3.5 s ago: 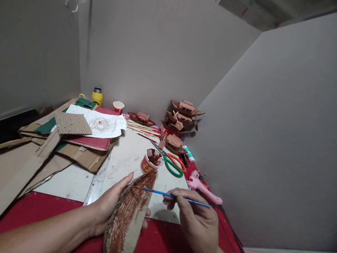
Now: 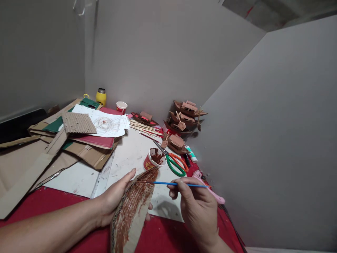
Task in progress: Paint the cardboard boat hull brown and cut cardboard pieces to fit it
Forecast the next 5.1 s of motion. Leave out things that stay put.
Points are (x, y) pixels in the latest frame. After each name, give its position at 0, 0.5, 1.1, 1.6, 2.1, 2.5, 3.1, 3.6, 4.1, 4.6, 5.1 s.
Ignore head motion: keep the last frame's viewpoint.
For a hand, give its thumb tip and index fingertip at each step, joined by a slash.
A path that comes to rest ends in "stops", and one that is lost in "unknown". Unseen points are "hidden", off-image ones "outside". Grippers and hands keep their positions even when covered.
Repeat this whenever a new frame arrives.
cardboard boat hull: (132, 212) (132, 211) (132, 211) (132, 211) (133, 211) (134, 211) (135, 211) (139, 206) stops
blue paintbrush: (174, 184) (175, 194) (173, 195) (168, 195) (169, 196) (177, 188) (176, 189) (182, 187) (175, 193) (181, 193) (174, 207)
left hand: (135, 169)/(154, 197) (134, 169)/(154, 201) (134, 169)/(152, 201) (135, 169)/(155, 202) (136, 170)/(155, 200) (139, 172)/(155, 191) (139, 175)/(153, 192) (142, 176)/(154, 184) (143, 173)/(157, 185) (141, 173)/(156, 185) (144, 174)/(159, 184)
right hand: (177, 181)/(176, 182) (179, 194)/(177, 192) (176, 194)/(176, 191) (172, 195)/(171, 191) (176, 199)/(173, 195) (177, 189)/(177, 186) (178, 191)/(176, 188) (182, 188)/(180, 185) (178, 194)/(175, 191) (184, 195)/(182, 191) (182, 208)/(178, 205)

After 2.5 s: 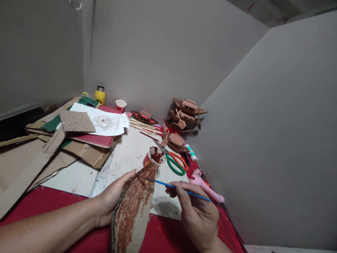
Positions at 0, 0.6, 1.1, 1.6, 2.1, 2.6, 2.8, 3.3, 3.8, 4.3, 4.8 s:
blue paintbrush: (176, 188) (176, 188) (181, 186) (174, 192) (181, 193) (174, 207) (178, 199) (174, 199) (174, 205) (174, 204) (191, 189)
left hand: (138, 172)/(155, 191) (138, 175)/(152, 192) (141, 175)/(153, 184) (142, 172)/(156, 184) (140, 172)/(155, 185) (143, 173)/(158, 183) (142, 175)/(157, 184) (143, 175)/(160, 186) (143, 174)/(159, 182) (143, 175)/(157, 183) (142, 174)/(156, 183)
right hand: (176, 189)/(176, 186) (177, 190)/(175, 187) (182, 187)/(179, 184) (177, 193)/(175, 190) (183, 194)/(181, 191) (182, 208)/(177, 205) (184, 201)/(182, 197) (176, 202)/(176, 196) (177, 206)/(175, 202) (177, 205)/(175, 201) (189, 189)/(188, 187)

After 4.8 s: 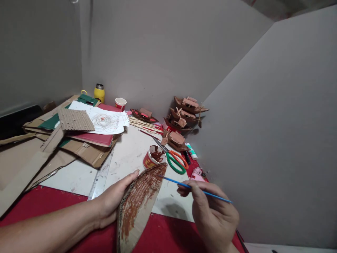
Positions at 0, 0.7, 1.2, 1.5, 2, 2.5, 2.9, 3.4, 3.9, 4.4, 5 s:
blue paintbrush: (192, 188) (209, 149) (168, 154) (165, 154) (201, 161) (176, 199) (171, 212) (170, 208) (174, 200) (169, 210) (171, 209)
right hand: (190, 188)/(190, 186) (208, 146)/(207, 147) (167, 152)/(167, 156) (165, 152)/(163, 155) (205, 159)/(203, 159) (188, 196)/(185, 197) (183, 206)/(178, 207) (181, 204)/(177, 205) (182, 202)/(178, 199) (180, 210)/(175, 208) (184, 212)/(178, 210)

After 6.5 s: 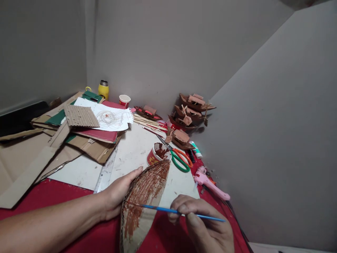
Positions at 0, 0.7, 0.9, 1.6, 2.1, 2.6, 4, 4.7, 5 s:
blue paintbrush: (176, 212) (186, 195) (187, 196) (182, 200) (179, 212) (179, 210) (176, 216) (177, 206) (173, 217)
right hand: (191, 214)/(183, 212) (191, 198)/(185, 193) (192, 200)/(188, 194) (190, 205)/(185, 199) (191, 218)/(183, 214) (190, 214)/(183, 210) (194, 218)/(185, 214) (189, 208)/(183, 204) (190, 220)/(181, 215)

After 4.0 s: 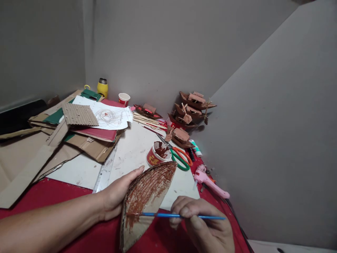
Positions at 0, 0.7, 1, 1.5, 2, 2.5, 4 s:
blue paintbrush: (176, 216) (176, 206) (173, 218) (172, 211) (174, 213) (176, 210) (180, 202)
left hand: (146, 169)/(161, 178) (146, 169)/(163, 181) (146, 170)/(162, 181) (146, 170)/(164, 183) (147, 170)/(165, 185) (147, 171)/(162, 182) (148, 170)/(165, 180)
right hand: (194, 219)/(185, 214) (189, 208)/(182, 204) (190, 220)/(181, 216) (189, 218)/(181, 213) (189, 215)/(181, 211) (188, 212)/(182, 209) (185, 202)/(181, 200)

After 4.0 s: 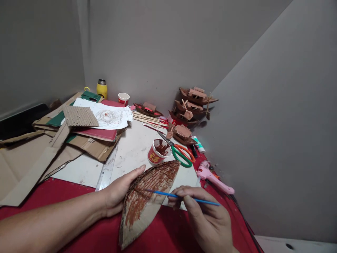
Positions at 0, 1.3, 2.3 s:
cardboard boat hull: (146, 201) (146, 195) (145, 192)
blue paintbrush: (179, 197) (179, 199) (190, 192)
left hand: (148, 167)/(165, 177) (146, 166)/(162, 180) (143, 166)/(157, 178)
right hand: (185, 197)/(180, 195) (185, 200)/(180, 196) (189, 195)/(186, 189)

